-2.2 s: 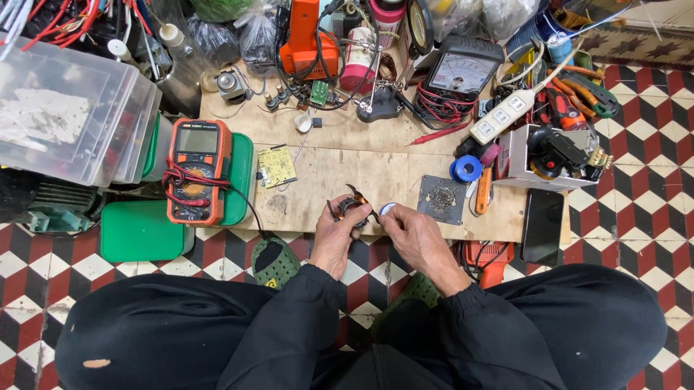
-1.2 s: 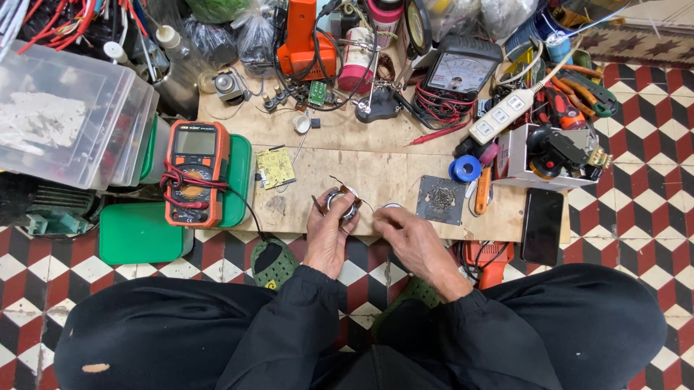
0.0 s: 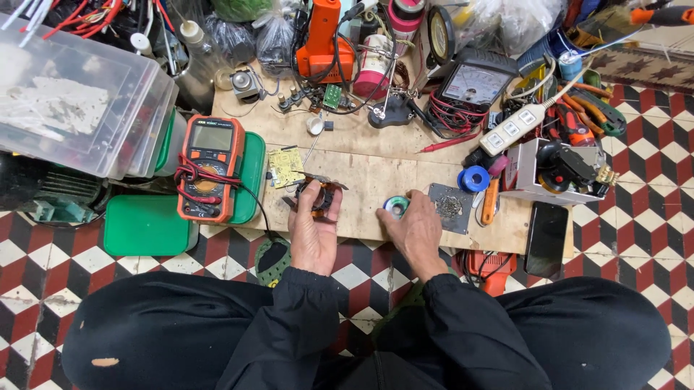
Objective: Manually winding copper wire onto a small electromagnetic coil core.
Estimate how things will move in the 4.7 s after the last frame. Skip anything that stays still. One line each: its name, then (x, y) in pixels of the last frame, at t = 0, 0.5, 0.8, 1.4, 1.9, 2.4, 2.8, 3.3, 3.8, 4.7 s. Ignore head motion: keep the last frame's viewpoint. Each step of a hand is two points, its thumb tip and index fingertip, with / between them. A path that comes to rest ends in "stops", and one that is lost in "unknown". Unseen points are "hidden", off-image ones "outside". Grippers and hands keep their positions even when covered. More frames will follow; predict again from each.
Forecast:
black coil core with copper windings: (317, 196) (307, 193) (304, 193) (315, 195) (321, 199) (325, 202) (339, 204) (374, 225) (375, 229) (364, 210)
blue copper wire spool with green label: (397, 207) (399, 197) (402, 194) (433, 195) stops
left hand: (315, 183)/(309, 185) (305, 181)/(298, 183) (301, 180)/(295, 180) (327, 182)/(305, 178) (332, 188)/(313, 188) (319, 184)/(316, 192) (333, 184)/(334, 191) (377, 226)/(376, 209) (374, 234)/(378, 214) (376, 215)/(359, 211)
right hand: (381, 213)/(409, 193) (385, 207)/(413, 187) (392, 207)/(411, 181) (343, 210)/(350, 173) (358, 210)/(353, 213) (362, 213)/(357, 218) (368, 212)/(363, 215) (386, 189)/(386, 195) (385, 192)/(389, 201) (397, 212)/(400, 224)

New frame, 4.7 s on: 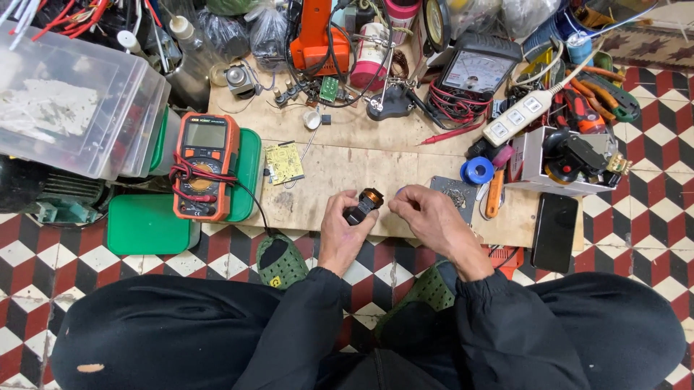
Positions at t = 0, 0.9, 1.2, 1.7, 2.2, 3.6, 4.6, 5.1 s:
black coil core with copper windings: (363, 206) (365, 202) (367, 202) (367, 201) (364, 200) (356, 201) (368, 210) (379, 225)
left hand: (375, 211)/(358, 207) (373, 212)/(367, 213) (371, 213)/(365, 212) (382, 206)/(366, 209) (378, 204)/(359, 203) (357, 195)/(349, 194) (366, 197)/(365, 203) (380, 236)/(382, 221)

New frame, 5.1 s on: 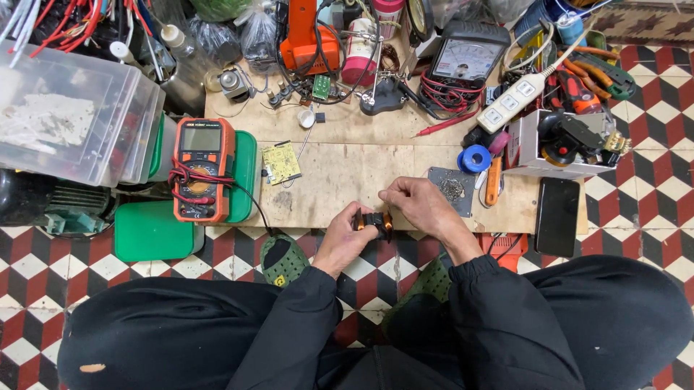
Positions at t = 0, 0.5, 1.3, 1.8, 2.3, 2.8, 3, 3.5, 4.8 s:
black coil core with copper windings: (373, 222) (365, 214) (355, 206) (355, 208) (353, 206) (346, 199) (334, 195) (350, 198) (338, 202)
left hand: (375, 233)/(376, 218) (370, 223)/(364, 210) (359, 204)/(351, 200) (351, 199)/(349, 204) (343, 196)/(347, 200) (333, 187)/(344, 190) (320, 182)/(333, 186) (347, 185)/(346, 192) (328, 183)/(343, 189)
right hand: (385, 197)/(390, 208) (386, 200)/(393, 211) (384, 209)/(388, 218) (386, 208)/(388, 216) (385, 207)/(387, 215) (371, 187)/(374, 199) (361, 188)/(364, 197) (365, 176)/(370, 181) (381, 173)/(383, 173)

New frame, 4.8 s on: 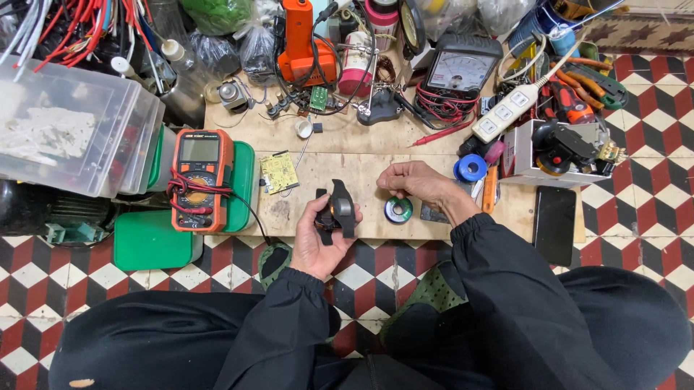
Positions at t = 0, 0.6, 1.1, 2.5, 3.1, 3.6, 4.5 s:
black coil core with copper windings: (336, 213) (346, 219) (345, 223) (352, 236) (335, 217) (336, 219) (287, 230)
blue copper wire spool with green label: (398, 210) (398, 210) (398, 210) (398, 210) (398, 210) (396, 210) (405, 197)
left hand: (326, 194)/(341, 200) (333, 202)/(355, 202) (335, 201)/(365, 200) (352, 216)/(356, 210) (327, 202)/(332, 193) (329, 202)/(334, 192) (273, 212)/(288, 189)
right hand: (379, 184)/(380, 184) (379, 182)/(381, 180) (378, 180)/(379, 179) (381, 170)/(381, 171) (385, 229)/(416, 199) (393, 231)/(403, 192) (393, 212)/(420, 193)

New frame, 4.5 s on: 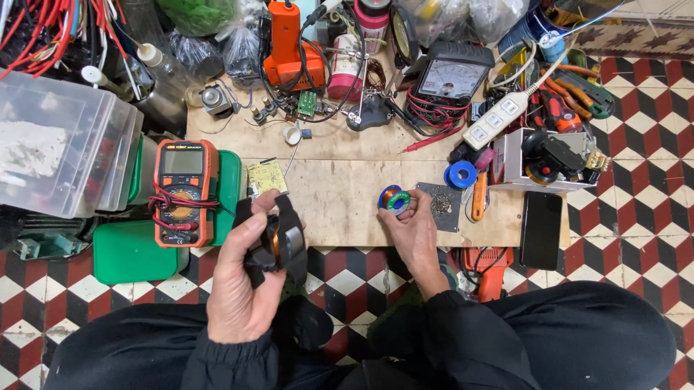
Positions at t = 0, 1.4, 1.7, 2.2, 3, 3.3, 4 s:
black coil core with copper windings: (273, 241) (283, 324) (280, 322) (276, 318) (270, 313) stops
blue copper wire spool with green label: (395, 200) (424, 177) (422, 179) (418, 180) (425, 171) stops
left hand: (258, 223)/(274, 196) (278, 313)/(307, 282) (276, 306)/(302, 278) (275, 303)/(302, 274) (266, 295)/(289, 269) stops
right hand: (382, 214)/(409, 194) (415, 201)/(434, 168) (413, 205)/(432, 166) (413, 205)/(430, 168) (417, 192)/(438, 158) (412, 189)/(439, 161) (411, 188)/(438, 162)

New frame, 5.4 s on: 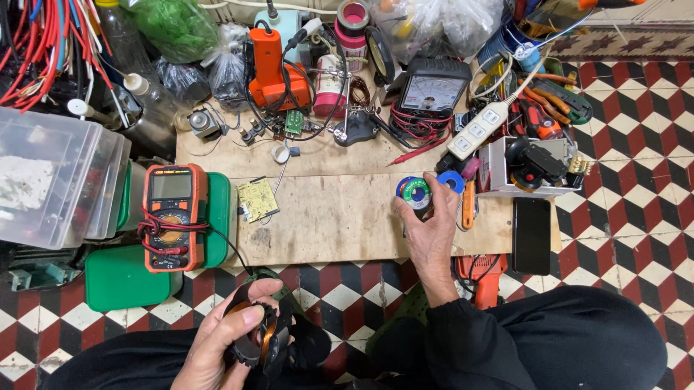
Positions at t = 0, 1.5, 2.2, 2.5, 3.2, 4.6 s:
black coil core with copper windings: (261, 333) (269, 313) stops
blue copper wire spool with green label: (413, 194) (384, 199) stops
left hand: (254, 314)/(275, 285) (265, 292)/(281, 277) stops
right hand: (395, 202)/(423, 175) (374, 209)/(389, 183) (372, 197)/(387, 185) (378, 198)/(386, 186) (377, 195)/(387, 186) (389, 197)/(387, 188)

